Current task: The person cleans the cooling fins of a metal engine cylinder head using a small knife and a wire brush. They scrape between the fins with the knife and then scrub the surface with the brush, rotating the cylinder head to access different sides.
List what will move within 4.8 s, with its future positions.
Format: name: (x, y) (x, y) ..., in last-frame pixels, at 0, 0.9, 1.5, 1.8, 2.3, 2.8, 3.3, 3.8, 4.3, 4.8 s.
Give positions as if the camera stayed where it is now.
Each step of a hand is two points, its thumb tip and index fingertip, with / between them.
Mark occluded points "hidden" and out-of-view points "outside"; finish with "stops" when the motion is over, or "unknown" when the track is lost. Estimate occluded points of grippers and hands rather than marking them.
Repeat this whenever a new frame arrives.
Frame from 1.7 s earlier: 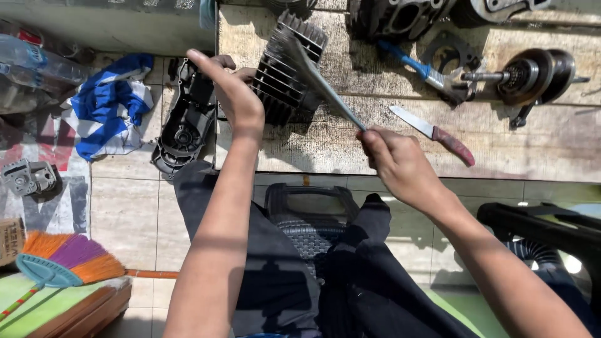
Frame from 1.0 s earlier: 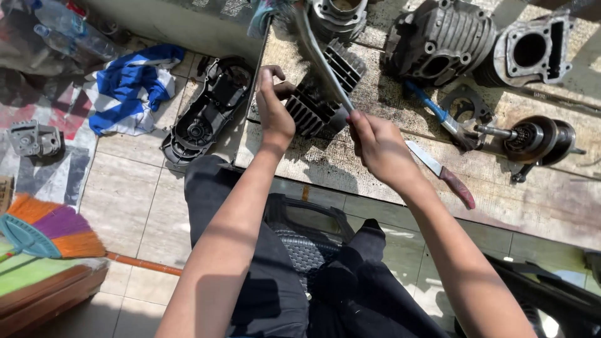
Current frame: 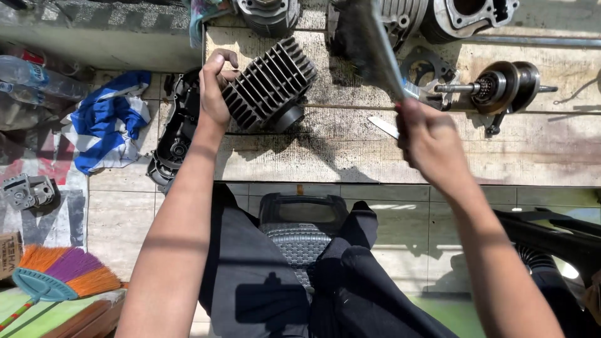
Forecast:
dark finned engine cylinder: (269, 86) (270, 84) (266, 81) (270, 88) (260, 87) (258, 86) (258, 92) (254, 89) (251, 87) (249, 93)
red-handled wire brush: (390, 66) (298, 71) (317, 115) (289, 72) (308, 79) (318, 113) (319, 120) (305, 122) (339, 104) (304, 111)
left hand: (218, 59)/(241, 63) (217, 57)/(243, 57) (208, 56)/(234, 53) (212, 61)/(235, 61) (208, 56)/(230, 63) (204, 58)/(228, 63) (210, 63)/(228, 72) (200, 72)/(215, 80) (196, 83)/(210, 85) (202, 90)/(215, 92)
right hand: (405, 99)/(388, 123) (327, 109)/(325, 134) (339, 149)/(340, 168) (310, 107)/(311, 126) (327, 119)/(325, 138) (331, 148)/(324, 159) (333, 149)/(332, 180) (322, 151)/(323, 180) (345, 143)/(325, 167) (319, 138)/(300, 138)

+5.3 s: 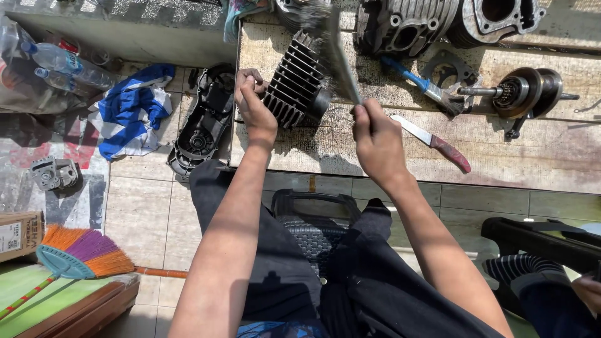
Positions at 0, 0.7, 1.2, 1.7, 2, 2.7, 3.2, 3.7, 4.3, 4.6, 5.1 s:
red-handled wire brush: (345, 71) (319, 106) (274, 51) (362, 61) (316, 109) (350, 110) (353, 108) (355, 91) (351, 88) (370, 99) (354, 85)
right hand: (357, 107)/(349, 117) (341, 137)/(344, 139) (298, 66)/(302, 68) (387, 96)/(391, 96) (338, 134)/(341, 132) (375, 138)/(382, 139) (376, 128)/(379, 137) (376, 117)/(378, 117) (378, 114)/(376, 111) (395, 126)/(395, 126) (381, 109)/(379, 114)

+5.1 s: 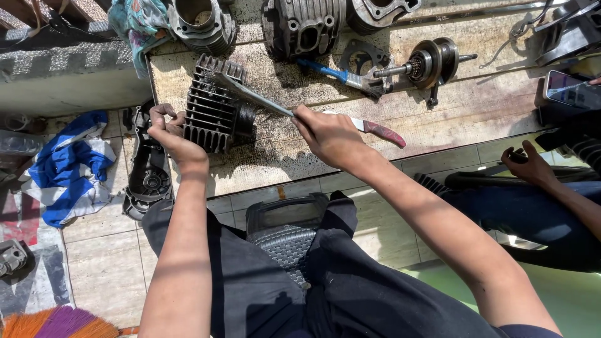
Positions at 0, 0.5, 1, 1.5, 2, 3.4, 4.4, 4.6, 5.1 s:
dark finned engine cylinder: (216, 104) (217, 106) (219, 105) (213, 104) (217, 102) (216, 108) (214, 111) (212, 104) (222, 90)
red-handled wire brush: (266, 103) (249, 103) (245, 99) (274, 115) (234, 101) (285, 95) (254, 87) (326, 94) (344, 98)
left hand: (157, 115)/(167, 112) (158, 116)/(166, 114) (159, 116)/(168, 114) (154, 115)/(164, 112) (157, 113)/(167, 110) (160, 118)/(170, 116) (156, 120)/(177, 111) (154, 119)/(174, 112) (170, 20)/(191, 57)
right hand: (297, 119)/(299, 123) (285, 119)/(285, 120) (278, 115)/(278, 116) (306, 129)/(306, 129) (268, 116)/(267, 117) (313, 110)/(312, 111) (279, 99)/(287, 108) (347, 120)/(346, 130) (360, 127)/(357, 137)

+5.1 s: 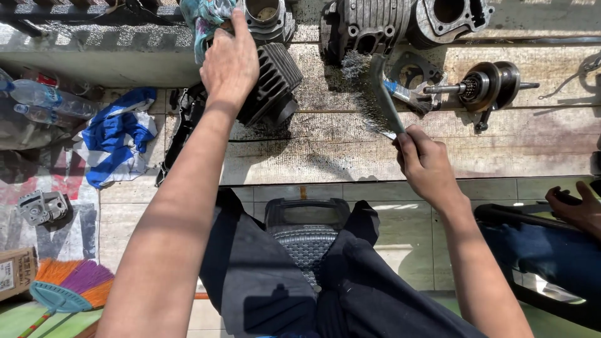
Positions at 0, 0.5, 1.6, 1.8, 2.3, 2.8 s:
red-handled wire brush: (389, 107) (371, 93) (330, 52) (353, 54) (336, 66) (338, 64)
left hand: (236, 11)/(246, 48) (250, 18)/(243, 21) (248, 42)/(237, 27) (246, 42)/(236, 29) (245, 38)/(229, 22) (248, 41)/(239, 29)
right hand: (400, 138)/(395, 148) (379, 126)/(375, 137) (340, 81)/(334, 91) (356, 82)/(352, 94) (345, 94)/(343, 106) (347, 90)/(344, 102)

